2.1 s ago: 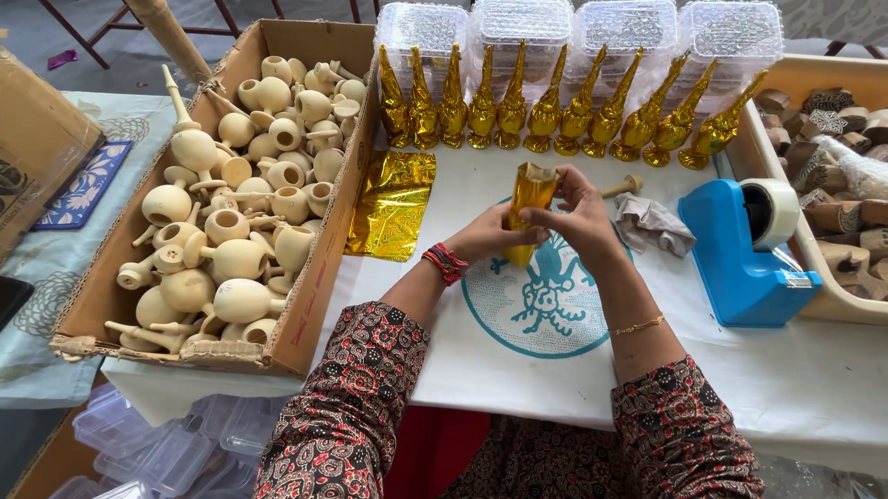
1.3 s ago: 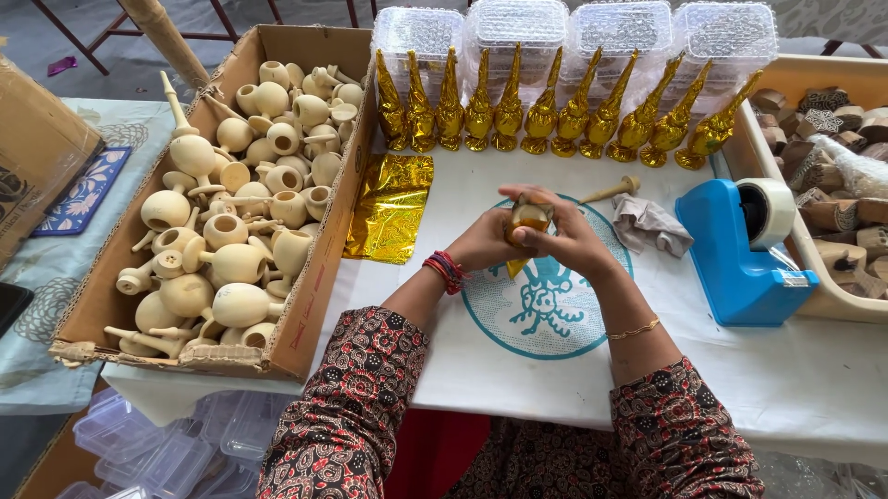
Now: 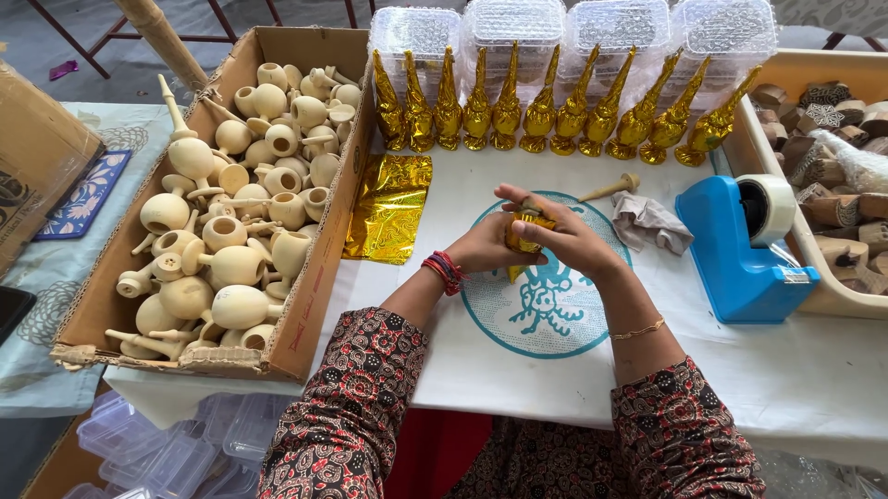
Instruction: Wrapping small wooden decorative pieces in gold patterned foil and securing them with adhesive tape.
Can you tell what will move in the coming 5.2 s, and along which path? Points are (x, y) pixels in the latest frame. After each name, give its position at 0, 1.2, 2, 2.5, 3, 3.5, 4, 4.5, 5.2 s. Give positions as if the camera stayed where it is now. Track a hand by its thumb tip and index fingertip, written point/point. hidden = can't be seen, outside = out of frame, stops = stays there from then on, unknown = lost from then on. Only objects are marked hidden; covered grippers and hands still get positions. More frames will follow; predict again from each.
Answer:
wooden piece wrapped in gold foil: (526, 233) (524, 231) (530, 216) (534, 226) (527, 233) (527, 259) (527, 234) (528, 225) (536, 240)
left hand: (543, 264)/(542, 228) (541, 262)/(544, 232) (544, 246)/(546, 227) (542, 272)/(549, 252) (536, 267)/(547, 236) (543, 290)/(554, 274) (549, 261)/(549, 213) (550, 249)/(547, 233) (556, 270)/(562, 253)
right hand: (516, 231)/(503, 187) (530, 211)/(527, 207) (532, 210)/(541, 173) (522, 229)/(522, 198) (513, 225)/(513, 201) (515, 237)/(502, 251) (522, 198)/(511, 227) (527, 189)/(516, 206) (535, 197)/(520, 232)

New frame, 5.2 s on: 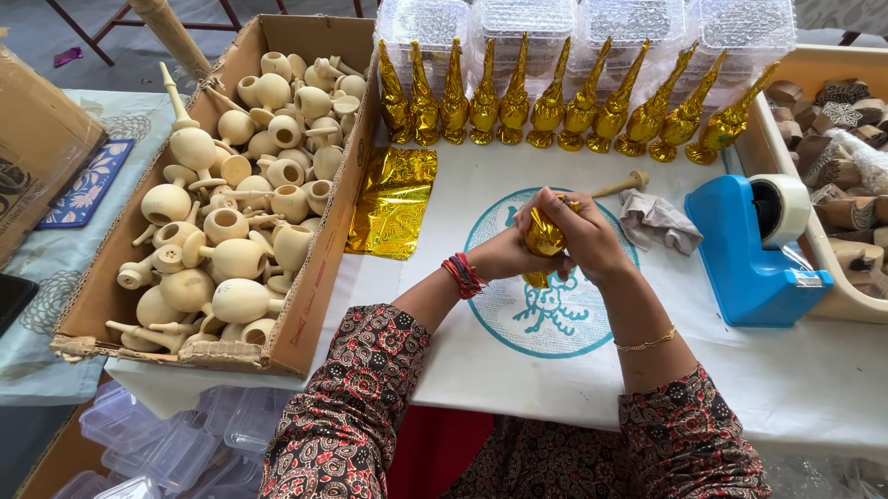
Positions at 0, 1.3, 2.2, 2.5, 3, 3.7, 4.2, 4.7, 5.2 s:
wooden piece wrapped in gold foil: (544, 236) (550, 214) (554, 212) (547, 206) (568, 209) (573, 178) (573, 188) (575, 184) (578, 180)
left hand: (563, 267)/(569, 249) (563, 249)/(564, 213) (561, 248)/(566, 221) (552, 238)/(554, 226) (531, 223)/(558, 199) (533, 204)/(520, 170) (536, 214)/(519, 170) (530, 208)/(511, 167) (539, 208)/(533, 200)
right hand: (545, 192)/(528, 228) (519, 240)/(527, 197) (524, 233)/(530, 215) (514, 212)/(539, 202) (553, 237)/(558, 187) (543, 191)/(577, 146) (544, 195)/(573, 167) (553, 208)/(563, 178) (544, 191)/(568, 176)

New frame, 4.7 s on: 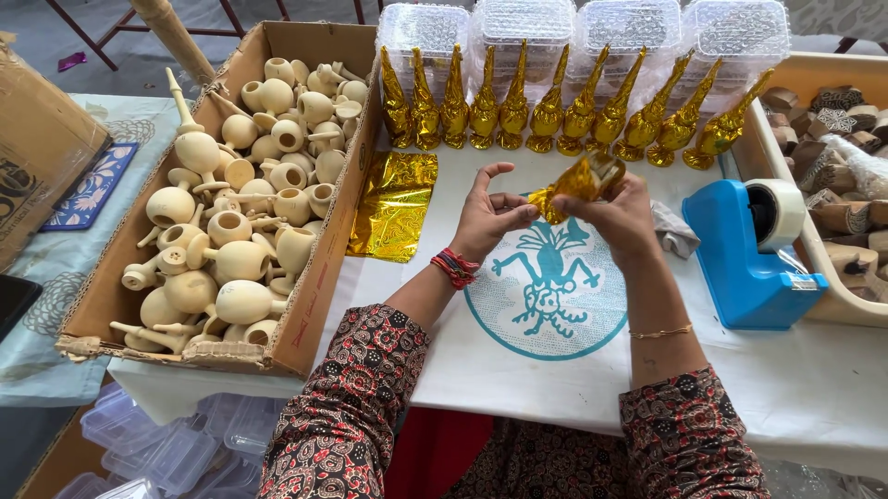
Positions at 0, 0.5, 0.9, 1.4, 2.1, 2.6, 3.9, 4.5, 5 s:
wooden piece wrapped in gold foil: (576, 186) (578, 181) (580, 180) (568, 187) (526, 218) (496, 195) (516, 205) (513, 198) (509, 200)
left hand: (531, 209)/(512, 169) (539, 209)/(534, 202) (538, 210)/(539, 204) (538, 215)/(535, 213) (520, 243)/(534, 181) (506, 212)/(497, 172) (506, 236)/(499, 185) (523, 243)/(518, 236) (514, 238)/(522, 223)
right hand: (554, 209)/(563, 180) (545, 192)/(569, 177) (553, 188)/(568, 177) (535, 196)/(560, 177) (532, 238)/(542, 182) (526, 232)/(532, 228) (527, 235)/(530, 222) stops

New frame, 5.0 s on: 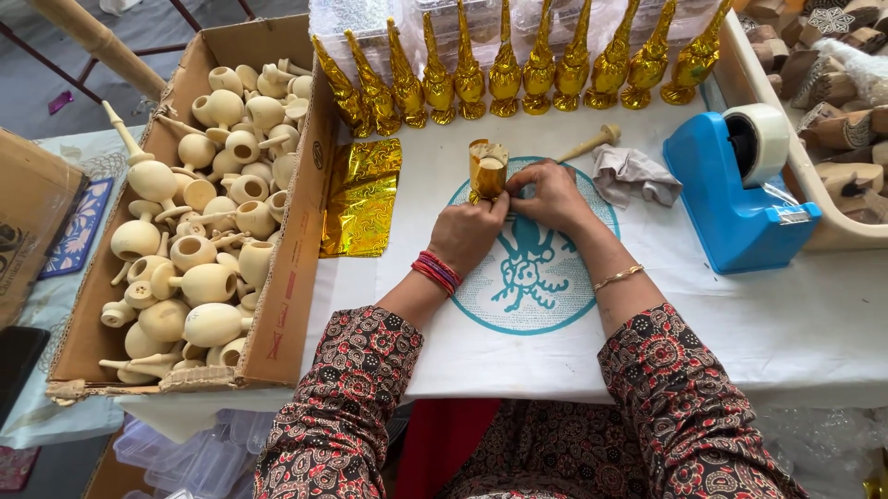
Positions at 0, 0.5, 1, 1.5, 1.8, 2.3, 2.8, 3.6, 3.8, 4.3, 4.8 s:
wooden piece wrapped in gold foil: (487, 173) (484, 171) (485, 171) (484, 172) (487, 173) (507, 172) (487, 173) (492, 172) (492, 170) (488, 170) (484, 173)
strip of clear adhesive tape: hidden hidden hidden hidden hidden hidden hidden (799, 198) (797, 189) (800, 181) (826, 226)
left hand: (497, 212)/(504, 194) (493, 207)/(491, 205) (495, 208)/(494, 206) (485, 220)/(492, 197) (494, 232)/(486, 217) (503, 250)/(498, 233) (489, 244)/(485, 218) (490, 238)/(495, 200) (491, 239)/(494, 199) stops
right hand: (508, 204)/(508, 189) (507, 210)/(509, 190) (506, 205)/(508, 198) (516, 205)/(509, 198) (526, 191)/(522, 179) (807, 215)/(823, 214) (838, 222)/(852, 219) (817, 200)/(831, 199) (811, 200)/(830, 193) (817, 199)/(821, 196) (825, 236)/(860, 215)

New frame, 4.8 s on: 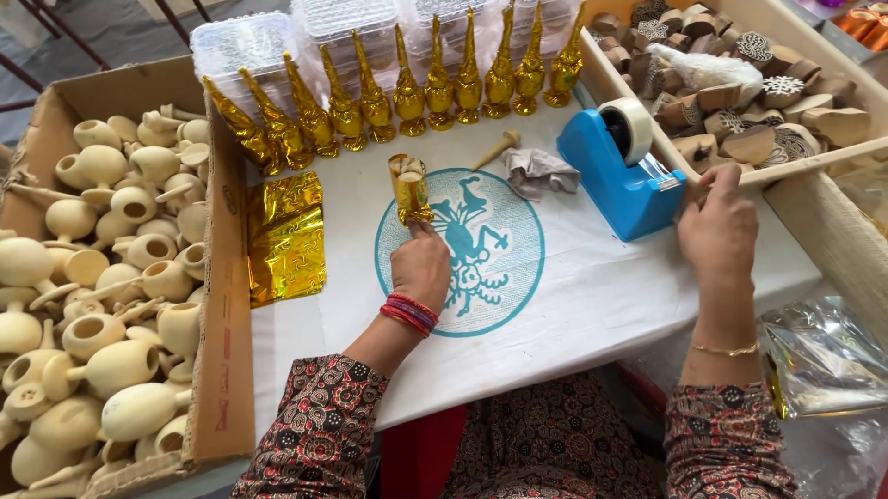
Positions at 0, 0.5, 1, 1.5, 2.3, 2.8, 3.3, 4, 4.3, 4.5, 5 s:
wooden piece wrapped in gold foil: (411, 189) (414, 192) (408, 196) (408, 192) (411, 190) (416, 190) (408, 196) (402, 198) (386, 200) (386, 200) (394, 201)
slender wooden spindle top: (498, 148) (498, 148) (498, 148) (498, 148) (498, 148) (498, 148) (498, 148) (498, 148) (461, 167) (478, 135) (424, 185)
stack of gold foil sheets: (286, 238) (286, 238) (286, 238) (286, 238) (286, 238) (286, 238) (286, 238) (286, 238) (286, 238) (286, 238) (266, 232)
strip of clear adhesive tape: (690, 191) (467, 215) (438, 215) (431, 214) hidden hidden hidden hidden hidden hidden hidden
left hand: (424, 247)/(418, 214) (410, 241)/(408, 214) (407, 237)/(403, 220) (409, 236)/(401, 215) (404, 241)/(403, 222) (409, 241)/(405, 224) (398, 203)/(384, 168) (404, 188)/(389, 168) (364, 205)/(315, 148) (312, 193)/(299, 157) (324, 212)/(320, 195)
right hand: (691, 200)/(710, 179) (474, 221)/(470, 217) (440, 214)/(449, 193) (436, 219)/(444, 188) (439, 207)/(457, 199) (442, 216)/(454, 203) (425, 218)/(412, 159) (423, 183)/(416, 157) (472, 164)/(463, 150) (474, 143)/(474, 141) (415, 221)/(415, 125)

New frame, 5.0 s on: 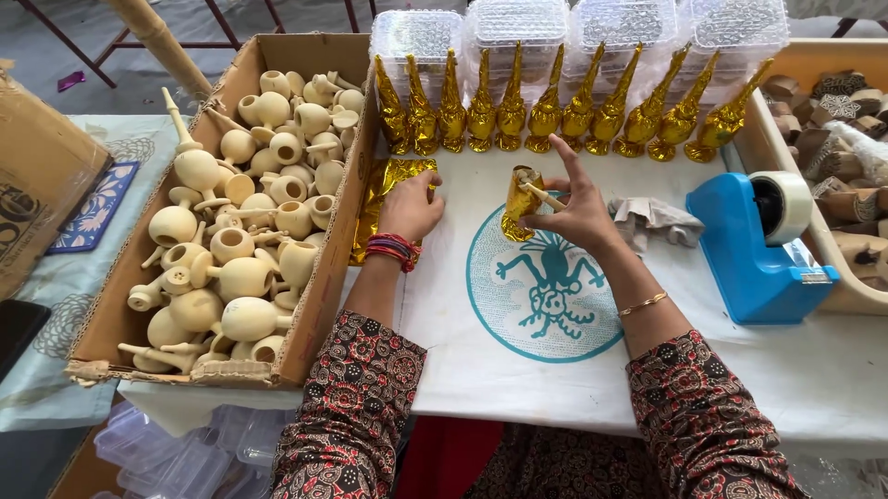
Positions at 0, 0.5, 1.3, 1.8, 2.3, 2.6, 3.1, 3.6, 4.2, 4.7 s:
wooden piece wrapped in gold foil: (520, 204) (588, 172) (599, 164) stops
slender wooden spindle top: (544, 197) (612, 164) (595, 150) (567, 207) (562, 210) (574, 202) (570, 204) (528, 180) (579, 192) (571, 195)
stack of gold foil sheets: (388, 201) (391, 194) (543, 244) (531, 268) (520, 279) (507, 287) (509, 286) (486, 277) (442, 247) (430, 221)
gold patterned foil sheet: hidden hidden hidden (537, 241) (532, 243) (538, 243) (537, 242) (490, 226) (544, 236) (539, 236)
left hand: (436, 197)/(436, 181) (426, 205)/(416, 196) (521, 244)/(505, 203) (506, 233)/(497, 209) (506, 220)/(501, 200) (495, 225)/(503, 218) (518, 231)/(504, 237) (450, 220)/(448, 234) (395, 234)/(392, 226) (375, 217)/(375, 214)
right hand: (522, 229)/(550, 137) (579, 183)/(638, 117) (605, 152)/(601, 150) (556, 248)/(571, 205) (552, 226)/(558, 215) (566, 215)/(570, 206) (560, 219)/(565, 206) (522, 190)/(525, 181) (570, 208)/(569, 185) (575, 212)/(567, 192)

